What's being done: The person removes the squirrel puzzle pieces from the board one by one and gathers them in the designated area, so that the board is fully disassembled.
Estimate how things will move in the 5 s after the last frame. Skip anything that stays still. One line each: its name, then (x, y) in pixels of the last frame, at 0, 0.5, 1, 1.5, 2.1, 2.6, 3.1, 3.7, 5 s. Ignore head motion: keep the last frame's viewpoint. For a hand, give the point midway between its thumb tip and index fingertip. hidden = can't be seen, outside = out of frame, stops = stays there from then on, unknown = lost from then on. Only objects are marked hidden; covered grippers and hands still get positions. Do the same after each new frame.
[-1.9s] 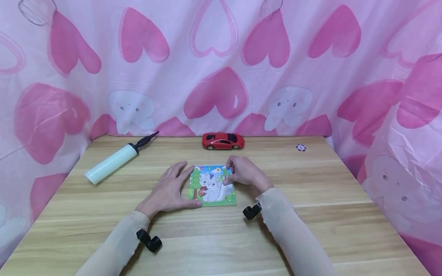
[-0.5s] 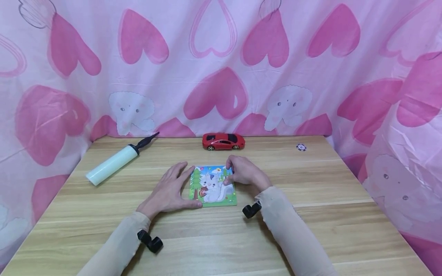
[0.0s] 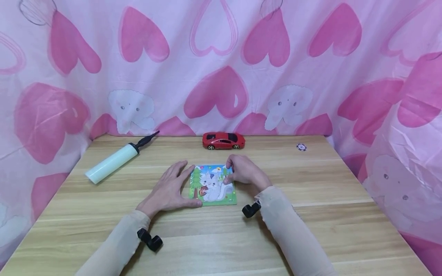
green and blue corner puzzle piece: (224, 172) (224, 172) (226, 172) (226, 171) (225, 172) (226, 171) (233, 161) (264, 155) (288, 169)
right hand: (226, 176) (226, 175) (226, 175) (224, 175) (225, 173) (226, 174) (235, 163) (266, 155) (292, 170)

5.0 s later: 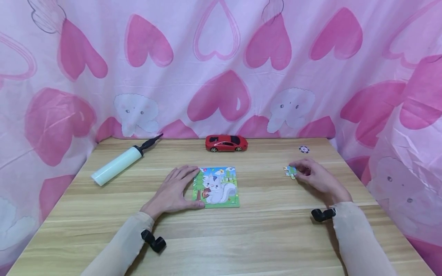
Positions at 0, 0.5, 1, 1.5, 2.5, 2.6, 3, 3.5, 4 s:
right hand: (294, 172) (295, 172) (295, 171) (292, 154) (237, 166) (235, 170) (231, 178) (226, 186) (224, 188)

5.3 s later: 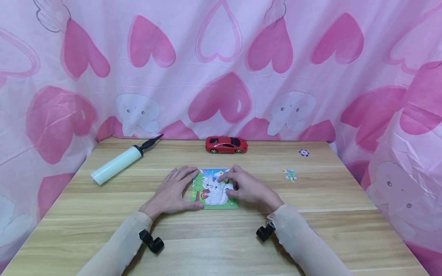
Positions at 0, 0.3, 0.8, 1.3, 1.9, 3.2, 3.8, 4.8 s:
white squirrel tail puzzle piece: (227, 187) (226, 187) (225, 187) (227, 186) (227, 186) (277, 156) (294, 165) (297, 195)
right hand: (221, 188) (221, 188) (222, 187) (221, 187) (226, 187) (277, 156) (295, 166) (299, 196)

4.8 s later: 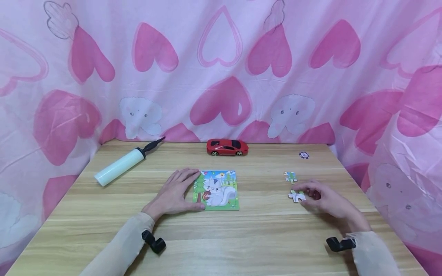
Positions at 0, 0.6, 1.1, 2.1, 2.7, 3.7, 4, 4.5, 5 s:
right hand: (299, 198) (299, 198) (299, 196) (256, 172) (235, 188) (228, 199) stops

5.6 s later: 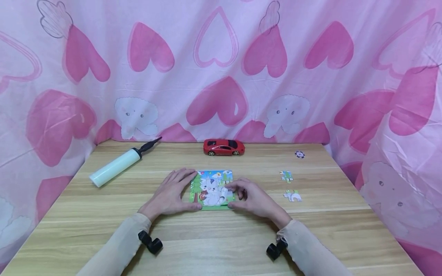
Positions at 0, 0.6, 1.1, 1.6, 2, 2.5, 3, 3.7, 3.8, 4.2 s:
white and green corner puzzle piece: (227, 196) (240, 182) (262, 172) (280, 172) (294, 180) (303, 198) (304, 215) (304, 219) stops
right hand: (227, 198) (240, 182) (262, 173) (281, 172) (297, 180) (305, 199) (306, 216) (306, 220) stops

